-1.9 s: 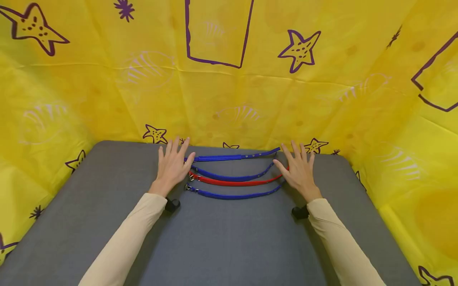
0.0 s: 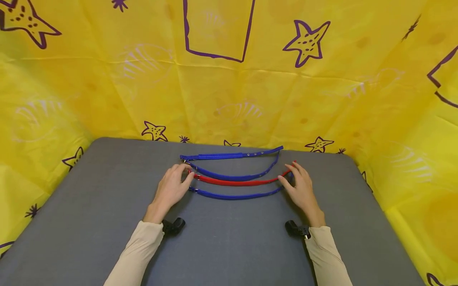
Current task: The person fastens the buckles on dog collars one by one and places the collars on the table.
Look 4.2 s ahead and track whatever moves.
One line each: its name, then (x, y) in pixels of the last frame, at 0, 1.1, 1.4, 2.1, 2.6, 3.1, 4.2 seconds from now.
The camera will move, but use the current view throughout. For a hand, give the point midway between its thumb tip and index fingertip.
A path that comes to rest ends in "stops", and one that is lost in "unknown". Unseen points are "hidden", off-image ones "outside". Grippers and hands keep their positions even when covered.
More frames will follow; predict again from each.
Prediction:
left hand: (189, 172) (187, 188) (186, 189) (183, 190) (183, 189) (182, 188) (183, 185)
right hand: (281, 172) (285, 183) (288, 187) (292, 188) (294, 190) (294, 187) (293, 180)

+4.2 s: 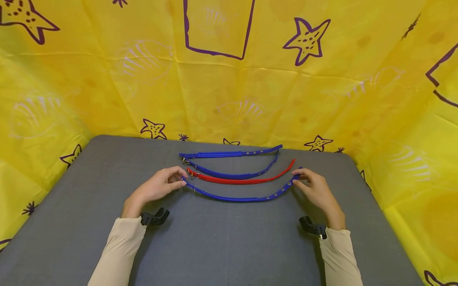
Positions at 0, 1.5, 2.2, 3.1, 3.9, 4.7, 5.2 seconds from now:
blue dog collar: (239, 199) (239, 201) (239, 201) (239, 202) (239, 201) (238, 213) (237, 213)
left hand: (182, 183) (192, 177) (197, 178) (207, 186) (216, 187) (219, 187) (221, 190)
right hand: (292, 178) (286, 174) (279, 178) (273, 178) (256, 186) (246, 191) (242, 195)

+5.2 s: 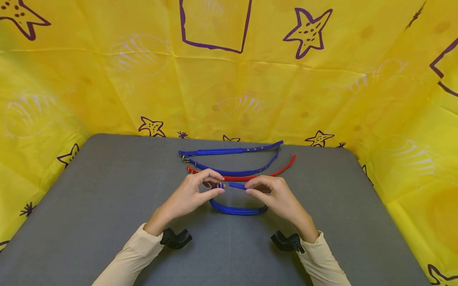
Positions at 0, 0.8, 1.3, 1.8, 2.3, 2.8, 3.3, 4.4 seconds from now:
left hand: (221, 188) (224, 192) (225, 192) (225, 194) (226, 195) (221, 192) (218, 192) (223, 198)
right hand: (243, 192) (240, 197) (240, 197) (236, 200) (235, 199) (235, 199) (235, 196) (239, 199)

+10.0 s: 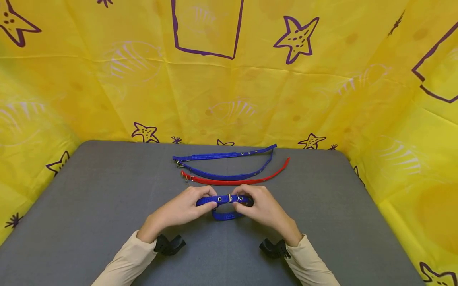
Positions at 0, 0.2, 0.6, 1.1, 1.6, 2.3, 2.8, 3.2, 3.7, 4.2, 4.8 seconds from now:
blue dog collar: (226, 216) (226, 216) (225, 215) (224, 216) (225, 216) (226, 216) (228, 216) (228, 215) (226, 214) (226, 214) (219, 223)
left hand: (214, 206) (215, 206) (215, 206) (213, 208) (216, 206) (215, 201) (213, 199) (216, 200) (217, 201) (219, 203) (222, 199)

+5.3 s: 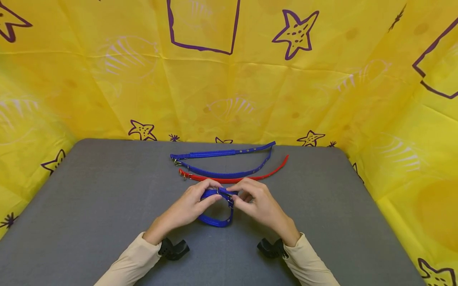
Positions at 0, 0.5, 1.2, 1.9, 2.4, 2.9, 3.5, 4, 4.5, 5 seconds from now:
blue dog collar: (215, 222) (215, 223) (215, 223) (213, 223) (206, 222) (177, 212) (172, 212) (162, 211) stops
left hand: (220, 195) (221, 195) (219, 195) (216, 192) (204, 188) (173, 177) (162, 180) (152, 180) (154, 169) (175, 172)
right hand: (228, 197) (228, 199) (223, 204) (225, 202) (225, 199) (240, 188) (251, 182) (257, 180) (267, 175) (269, 172)

